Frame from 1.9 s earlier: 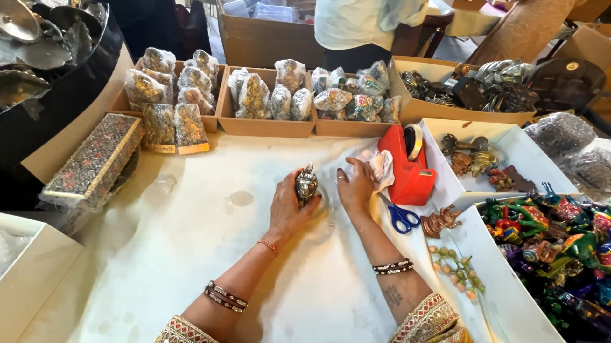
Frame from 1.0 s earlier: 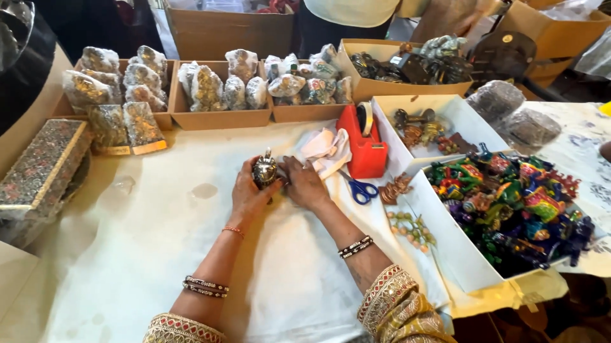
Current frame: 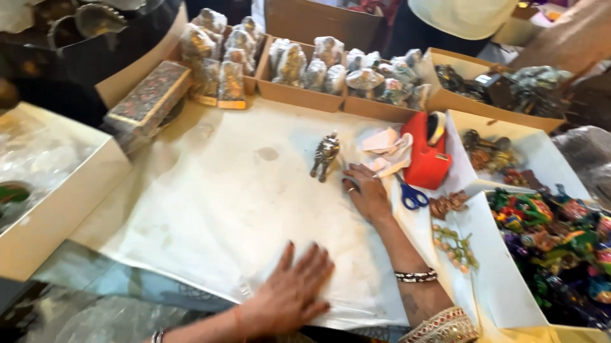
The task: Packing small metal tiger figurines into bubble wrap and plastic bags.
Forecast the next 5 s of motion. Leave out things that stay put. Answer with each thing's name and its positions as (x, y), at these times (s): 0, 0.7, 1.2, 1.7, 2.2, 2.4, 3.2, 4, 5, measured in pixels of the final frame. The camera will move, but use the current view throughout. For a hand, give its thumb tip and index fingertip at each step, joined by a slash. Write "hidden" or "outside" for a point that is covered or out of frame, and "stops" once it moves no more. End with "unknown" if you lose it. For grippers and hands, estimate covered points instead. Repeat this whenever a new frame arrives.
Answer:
clear bubble wrap sheet: hidden hidden hidden hidden hidden (119, 310) (152, 248) (283, 133) (328, 205)
left hand: (325, 298)/(325, 252) (200, 312)/(191, 297) (152, 306)/(151, 290) (114, 277)/(85, 270) (141, 287)/(130, 281) (106, 280)/(111, 276) (109, 284)/(129, 236) (292, 163)/(297, 148) (311, 179)/(300, 142)
right hand: (345, 184)/(345, 173) (348, 178)/(346, 170) (348, 178)/(347, 169) (350, 177)/(349, 170) (350, 177)/(349, 170) (350, 176)/(349, 169) (351, 178)/(349, 170) (355, 172)/(359, 162) (359, 173)/(346, 169)

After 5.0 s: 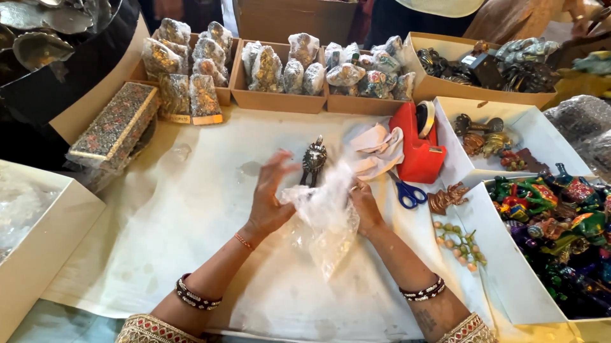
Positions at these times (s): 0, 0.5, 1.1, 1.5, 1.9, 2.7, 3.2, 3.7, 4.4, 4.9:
clear bubble wrap sheet: (325, 217) (312, 191) (314, 183) (315, 189) (308, 214) (321, 229) (290, 197) (292, 220) (280, 219) (284, 220)
left hand: (304, 194)/(288, 157) (289, 174)/(292, 179) (265, 162)/(272, 166) (260, 164)/(259, 159) (282, 180)/(278, 159) (314, 212)/(317, 205) (227, 174)/(220, 152) (322, 224)/(305, 225) (316, 216)/(319, 199) (315, 208)/(310, 203)
right hand: (353, 177)/(339, 175) (356, 178)/(350, 178) (377, 168)/(374, 167) (385, 165)/(381, 168) (355, 181)/(355, 177) (340, 195)/(336, 187) (360, 175)/(361, 169) (333, 196)/(331, 191) (329, 210)/(323, 203) (382, 177)/(385, 178)

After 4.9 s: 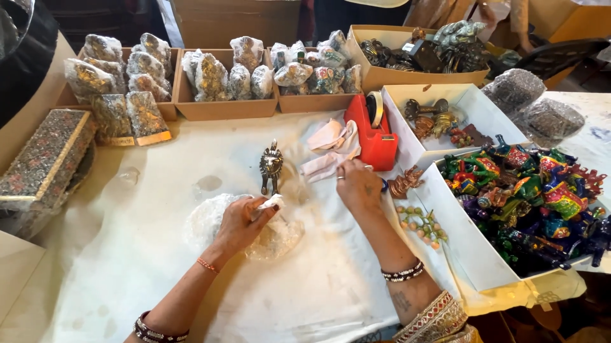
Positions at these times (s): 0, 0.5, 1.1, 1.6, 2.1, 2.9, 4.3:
blue-handled scissors: (374, 182) (358, 189) (338, 198) (309, 179) (271, 198) (275, 190) (266, 210)
left hand: (276, 209)/(271, 205) (277, 209)/(272, 209) (275, 207)/(273, 204) (271, 201)/(274, 202) (271, 202)/(276, 204) (245, 184)/(244, 182) (246, 190)/(242, 185)
right hand: (340, 168)/(343, 169) (349, 175)/(351, 162) (329, 186)/(331, 178) (311, 180)/(314, 172) (282, 209)/(282, 200) (286, 210)/(286, 185) (288, 229)/(279, 201)

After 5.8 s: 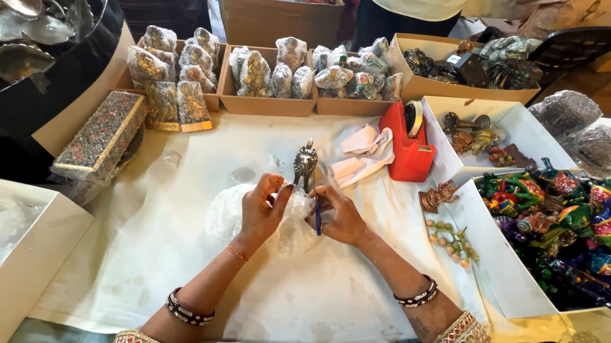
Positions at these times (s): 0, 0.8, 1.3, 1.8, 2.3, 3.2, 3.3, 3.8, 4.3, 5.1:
clear bubble wrap sheet: (267, 215) (280, 213) (273, 215) (277, 217) (280, 214) (279, 218) (280, 218) (274, 196) (265, 201) (265, 204)
blue-handled scissors: (317, 205) (341, 188) (334, 190) (335, 191) (336, 190) (335, 189) (336, 189) (319, 199) (305, 199) (306, 201)
left hand: (288, 185)/(282, 182) (281, 178)/(271, 167) (295, 197)/(288, 195) (286, 197)/(279, 193) (279, 181)/(271, 184) (296, 187)/(297, 188) (301, 196)/(305, 190) (276, 180)/(272, 171) (272, 178)/(270, 175) (281, 190)/(283, 187)
right hand: (307, 222)/(312, 196) (326, 198)/(333, 181) (313, 210)/(324, 185) (323, 202)/(330, 184) (322, 201)/(330, 183) (314, 205)/(324, 185) (314, 204)/(323, 184) (307, 214)/(313, 190) (302, 226)/(311, 197) (302, 227)/(310, 198)

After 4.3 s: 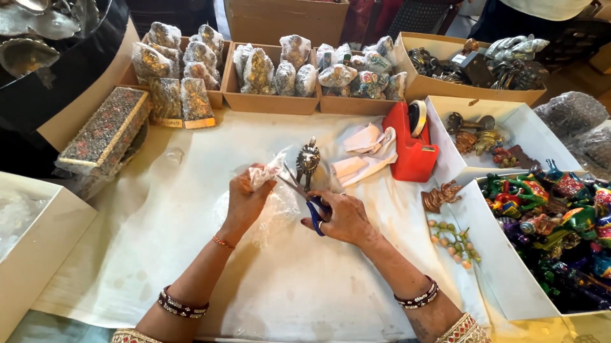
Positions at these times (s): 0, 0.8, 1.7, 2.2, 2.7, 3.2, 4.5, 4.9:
left hand: (274, 177)/(272, 174) (283, 189)/(285, 186) (276, 183)/(275, 173) (277, 183)/(274, 176) (285, 186)/(286, 187) (286, 187)/(285, 186) (282, 184)/(287, 172) (278, 184)/(283, 157)

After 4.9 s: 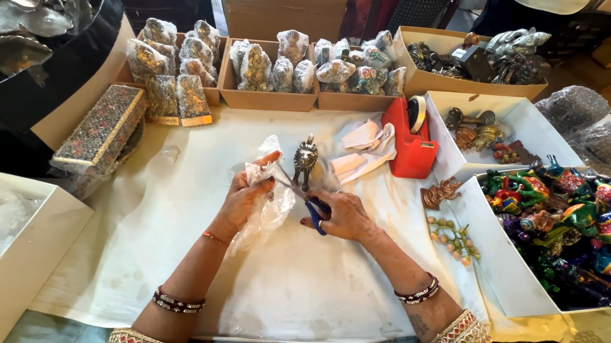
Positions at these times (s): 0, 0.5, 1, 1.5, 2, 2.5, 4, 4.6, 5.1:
clear bubble wrap sheet: (265, 198) (242, 189) (275, 205) (279, 217) (279, 219) (281, 220) (289, 216) (313, 187) (328, 210)
blue-handled scissors: (305, 197) (336, 173) (363, 166) (368, 164) (369, 164) (369, 161) (395, 175) stops
left hand: (276, 182)/(280, 155) (236, 165)/(201, 140) (272, 180)/(269, 146) (292, 197)/(293, 182) (294, 200)/(295, 187) (294, 207)/(299, 188) (289, 207)/(298, 188) (260, 166)/(262, 160) (285, 204)/(283, 165)
right hand: (303, 225)/(310, 196) (322, 188)/(335, 166) (371, 173)/(382, 159) (376, 174)/(389, 168) (378, 184)/(386, 177) (365, 175)/(375, 174) (303, 225)/(310, 181) (366, 166)/(363, 159) (358, 170)/(359, 171)

